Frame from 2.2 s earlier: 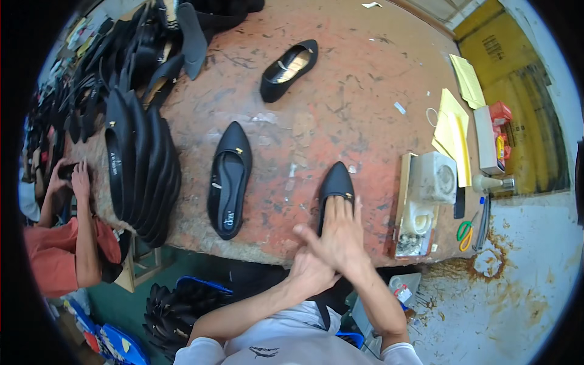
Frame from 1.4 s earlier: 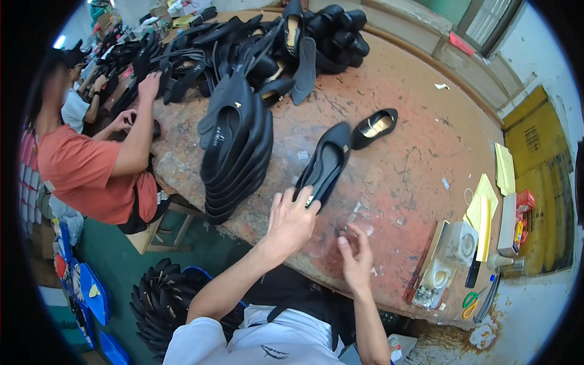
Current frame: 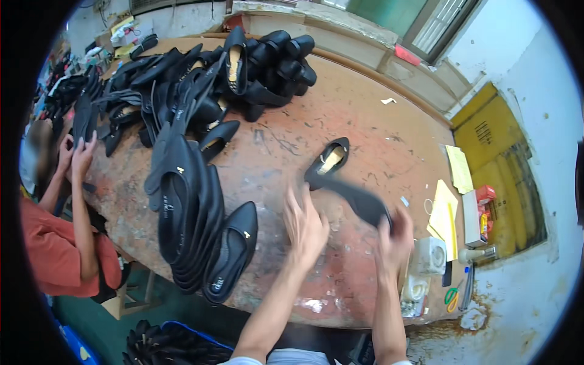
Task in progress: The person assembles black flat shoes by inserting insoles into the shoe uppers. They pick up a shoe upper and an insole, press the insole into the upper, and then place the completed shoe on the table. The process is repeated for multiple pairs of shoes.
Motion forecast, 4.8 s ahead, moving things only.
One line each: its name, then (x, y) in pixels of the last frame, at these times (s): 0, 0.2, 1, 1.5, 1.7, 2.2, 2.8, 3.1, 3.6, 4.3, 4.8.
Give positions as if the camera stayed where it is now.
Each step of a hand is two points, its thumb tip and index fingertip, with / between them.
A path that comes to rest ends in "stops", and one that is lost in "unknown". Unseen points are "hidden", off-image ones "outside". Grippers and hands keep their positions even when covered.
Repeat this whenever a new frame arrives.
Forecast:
black pointed flat shoe: (328, 162) (328, 160) (334, 298) (327, 299) (326, 300) (329, 301) (339, 294) (343, 272) (343, 270) (282, 218) (228, 243)
black insole with white logo: (354, 197) (344, 290) (346, 305) (323, 301) (322, 301) (326, 300) (333, 302) (342, 278) (319, 261) (277, 226) (226, 252)
left hand: (320, 212)/(304, 185) (321, 187)/(317, 170) (300, 319)/(280, 293) (302, 322)/(283, 300) (303, 322)/(288, 303) (304, 321)/(290, 306) (315, 333)/(312, 319) (342, 326)/(337, 308) (343, 319)/(339, 300) (275, 283)/(264, 278) (233, 297)/(218, 287)
right hand: (382, 219)/(391, 209) (357, 319)/(358, 308) (347, 321)/(348, 312) (320, 315)/(318, 308) (318, 314)/(316, 307) (330, 309)/(345, 289) (338, 293)/(346, 280) (310, 314)/(340, 284) (311, 298)/(344, 271) (325, 290)/(327, 270) (248, 274)/(257, 250)

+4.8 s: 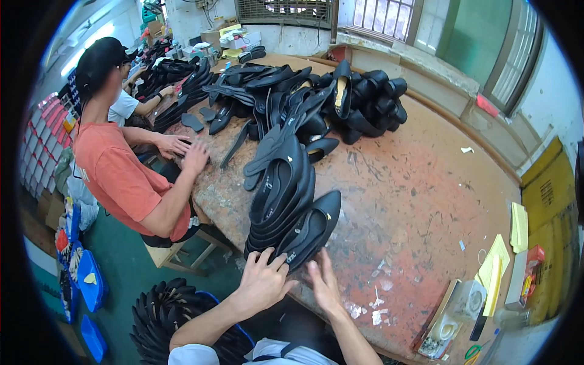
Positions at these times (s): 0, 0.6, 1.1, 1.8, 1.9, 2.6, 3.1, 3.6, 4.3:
black insole with white logo: hidden hidden hidden (447, 298) (418, 289) (389, 298) (390, 293) (399, 298) (420, 358)
black pointed flat shoe: hidden hidden hidden hidden hidden hidden hidden (407, 228) (394, 291)
black pointed flat shoe: hidden hidden hidden hidden hidden hidden hidden (440, 206) (430, 233)
black pointed flat shoe: hidden hidden hidden hidden hidden hidden hidden (432, 185) (413, 208)
black insole with white logo: hidden hidden hidden (419, 233) (393, 229) stops
black insole with white logo: hidden (295, 109) (332, 72) (401, 198) (392, 193) stops
left hand: (294, 275)/(286, 262) (289, 139)/(270, 130) (284, 93)/(290, 78) (407, 231)/(426, 212) (418, 234)/(435, 198) (377, 128)/(386, 118) (379, 125)/(381, 118) (417, 228)/(414, 182) (363, 289)/(370, 286)
right hand: (313, 263)/(327, 250) (355, 261)/(361, 254) (352, 258)/(358, 254) (434, 306)/(434, 295) (423, 305)/(428, 295) (389, 312)/(405, 302) (388, 307)/(403, 299) (404, 317)/(407, 301) (417, 358)/(428, 349)

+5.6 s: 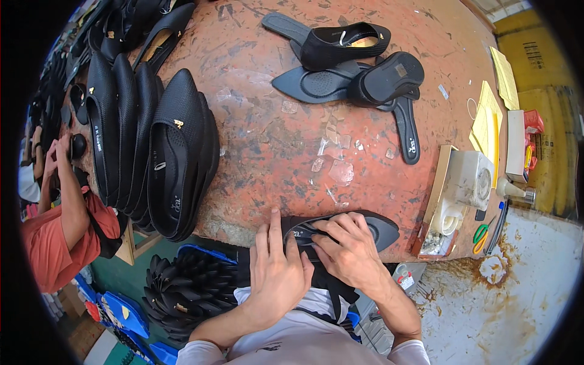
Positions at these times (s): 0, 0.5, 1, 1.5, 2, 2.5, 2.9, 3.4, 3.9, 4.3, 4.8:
black insole with white logo: (342, 233) (335, 237) (358, 223) hidden hidden hidden (151, 140) (147, 155) stops
black pointed flat shoe: (339, 233) (334, 235) (368, 198) (370, 195) (367, 197) (340, 210) (148, 122) (143, 134) stops
black pointed flat shoe: (387, 79) (387, 79) (387, 79) (387, 79) (387, 79) (387, 79) (387, 79) (377, 62) (354, 146) (339, 222) (337, 230)
black insole with white logo: (319, 85) (319, 85) (319, 85) (319, 85) (319, 85) (319, 85) (319, 85) (328, 85) (356, 266) (417, 287) (345, 234)
left hand: (300, 259)/(286, 234) (300, 262)/(285, 237) (338, 273)/(344, 256) (344, 263)/(347, 239) (349, 257)/(347, 243) (329, 266)/(321, 256) (186, 206)/(170, 202) (373, 83)/(364, 49) (285, 137)/(298, 136) (303, 241)/(301, 201) (300, 251)/(272, 219)
right hand: (319, 250)/(319, 239) (338, 242)/(365, 221) (340, 254)/(356, 231) (316, 239)/(362, 198) (318, 232)/(368, 196) (342, 236)/(354, 202) (377, 116)/(398, 111) (371, 93)/(383, 94) (368, 251)/(379, 243) (381, 279)/(417, 261) (325, 248)/(323, 236)

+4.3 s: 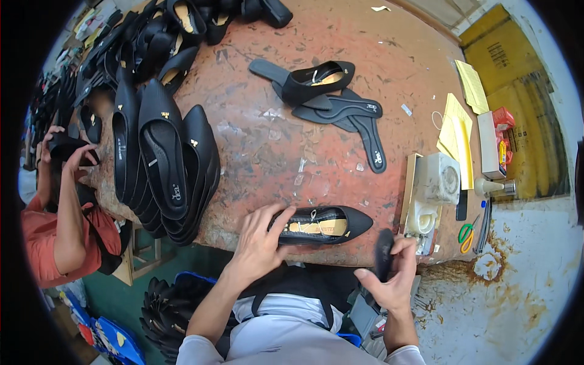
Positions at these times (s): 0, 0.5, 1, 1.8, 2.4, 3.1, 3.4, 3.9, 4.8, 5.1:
black pointed flat shoe: (321, 225) (319, 231) (314, 231) (318, 234) (338, 199) (339, 197) (320, 204) (162, 150) stops
black pointed flat shoe: (318, 81) (318, 81) (318, 81) (318, 81) (318, 81) (318, 81) (318, 81) (318, 81) (282, 111) (311, 244)
black insole with white logo: (384, 255) (325, 230) (322, 231) (314, 233) (337, 209) (258, 192) (220, 183) (161, 168) (161, 174) (161, 174)
black insole with white logo: (278, 77) (278, 77) (278, 77) (278, 77) (278, 77) (278, 77) (278, 77) (278, 77) (278, 70) (317, 168)
left hand: (292, 246)/(287, 208) (289, 255)/(264, 225) (287, 259)/(273, 234) (288, 257)/(276, 239) (339, 271)/(338, 248) (344, 267)/(337, 246) (329, 273)/(321, 259) (189, 223)/(175, 218) (262, 181)/(240, 174) (276, 268)/(278, 262)
right hand: (361, 269)/(392, 250) (310, 250)/(308, 238) (292, 247)/(290, 236) (324, 240)/(345, 223) (298, 260)/(330, 219) (305, 211)/(336, 188) (310, 231)/(318, 205) (354, 122)/(360, 109) (316, 107)/(323, 98) (363, 169)/(367, 170)

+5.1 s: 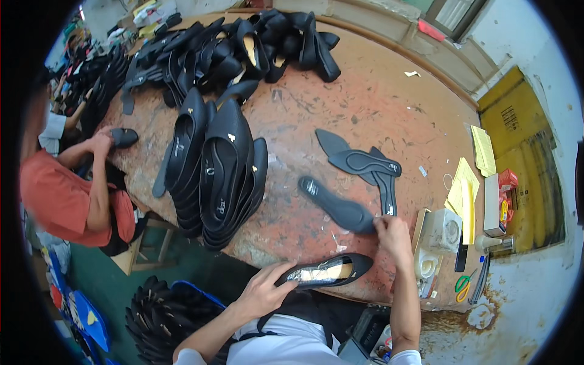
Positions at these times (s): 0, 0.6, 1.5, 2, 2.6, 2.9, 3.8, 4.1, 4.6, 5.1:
black pointed flat shoe: (324, 271) (332, 268) (343, 268) (337, 270) (358, 247) (358, 247) (346, 242) (199, 133) (198, 151) (198, 151)
black insole with white logo: (339, 207) (366, 244) (346, 266) (336, 268) (356, 253) (357, 255) (343, 250) (290, 223) (203, 170) (203, 170)
black insole with white logo: (365, 164) (365, 164) (365, 164) (365, 164) (365, 164) (365, 164) (365, 164) (365, 164) (337, 162) (325, 209)
dark insole with grey underside: (336, 148) (336, 148) (336, 148) (336, 148) (336, 148) (336, 148) (336, 148) (336, 148) (331, 162) (326, 179)
left hand: (289, 289)/(292, 283) (309, 283)/(296, 261) (311, 290)/(305, 271) (313, 290)/(302, 272) (345, 308)/(351, 287) (349, 304)/(353, 283) (339, 302)/(337, 287) (223, 203)/(213, 191) (347, 195)/(348, 171) (339, 162)/(320, 161)
right hand: (375, 214)/(379, 216) (365, 265)/(378, 249) (319, 284)/(321, 273) (339, 278)/(359, 259) (321, 284)/(354, 257) (315, 285)/(350, 257) (366, 275)/(358, 253) (374, 177)/(381, 163) (374, 182)/(373, 175) (349, 229)/(349, 226)

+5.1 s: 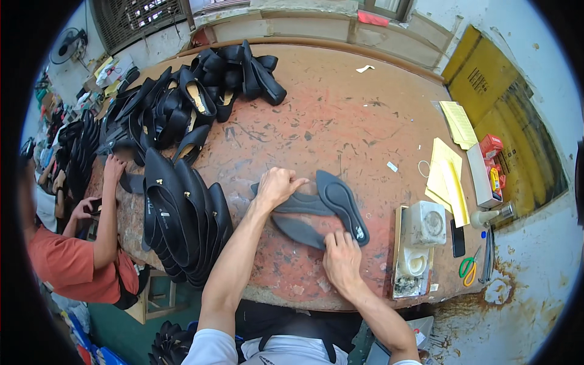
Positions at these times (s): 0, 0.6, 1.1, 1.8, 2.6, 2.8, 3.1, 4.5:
black insole with white logo: (301, 232) (316, 274) (308, 273) (355, 311) (326, 289) (317, 287) (318, 288) (353, 266)
black pointed flat shoe: (248, 69) (248, 69) (248, 68) (297, 196) (317, 286) (315, 287) (315, 287) (354, 260)
black pointed flat shoe: (268, 84) (263, 94) (260, 101) (336, 164) stops
left hand: (307, 183)/(290, 184) (284, 91)/(275, 65) (255, 80)/(257, 72) (304, 186)/(304, 185) (287, 298)/(272, 277) (287, 300)/(273, 279) (289, 303)/(277, 281) (348, 317)/(350, 299)
right hand: (330, 247)/(329, 243) (327, 294)/(333, 290) (328, 290)/(335, 288) (355, 342)/(359, 335) (315, 303)/(313, 292) (303, 300)/(301, 290) (303, 300)/(300, 289) (317, 296)/(349, 266)

